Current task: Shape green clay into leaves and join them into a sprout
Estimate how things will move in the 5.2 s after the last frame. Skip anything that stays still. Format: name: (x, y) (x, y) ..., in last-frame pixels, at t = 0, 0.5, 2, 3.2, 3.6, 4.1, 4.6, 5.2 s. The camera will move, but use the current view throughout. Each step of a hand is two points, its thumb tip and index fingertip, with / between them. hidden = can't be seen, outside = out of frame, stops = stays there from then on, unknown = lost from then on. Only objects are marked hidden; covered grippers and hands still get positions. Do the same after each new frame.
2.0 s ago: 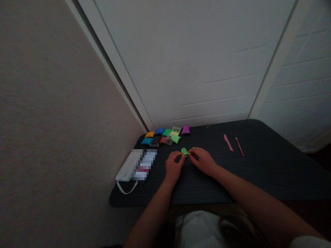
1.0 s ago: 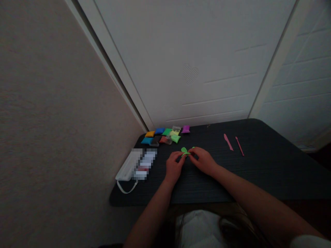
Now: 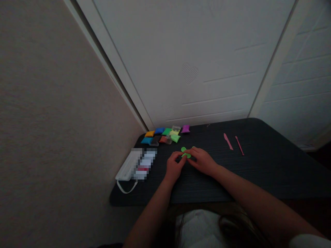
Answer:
green clay leaf: (188, 156) (188, 156) (197, 141) (197, 143) (199, 143) (190, 148) (190, 148) (185, 151)
joined pair of green clay leaves: (183, 152) (183, 152) (180, 149) (178, 148) (180, 153) (178, 155) (177, 150) (175, 148)
left hand: (185, 157)/(185, 155) (186, 157)/(186, 156) (181, 147)/(181, 148) (179, 146)/(180, 143) (180, 149)/(181, 147) (179, 151)/(180, 150) (178, 147)/(180, 144) (182, 150)/(182, 149)
right hand: (189, 159)/(184, 153) (189, 159)/(184, 154) (199, 142)/(198, 139) (196, 145)/(195, 142) (198, 145)/(197, 142) (190, 149)/(189, 146) (191, 150)/(188, 145) (186, 153)/(182, 149)

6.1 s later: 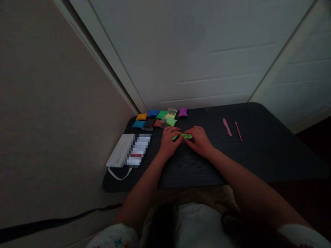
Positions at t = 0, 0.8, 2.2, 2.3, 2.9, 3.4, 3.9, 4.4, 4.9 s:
green clay leaf: (187, 136) (178, 133) stops
left hand: (183, 138)/(183, 136) (177, 137)/(177, 134) (178, 138)/(178, 136) stops
right hand: (187, 141)/(185, 136) (183, 135)/(181, 133) (185, 138)/(184, 136) stops

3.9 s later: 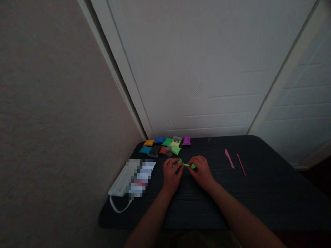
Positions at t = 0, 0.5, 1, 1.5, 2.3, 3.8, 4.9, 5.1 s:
green clay leaf: (187, 165) (186, 164) (185, 163) (191, 159) (188, 161) stops
left hand: (182, 167)/(184, 164) (183, 168)/(184, 165) (183, 166)/(184, 164) (190, 161)/(189, 159) (188, 164)/(188, 162) stops

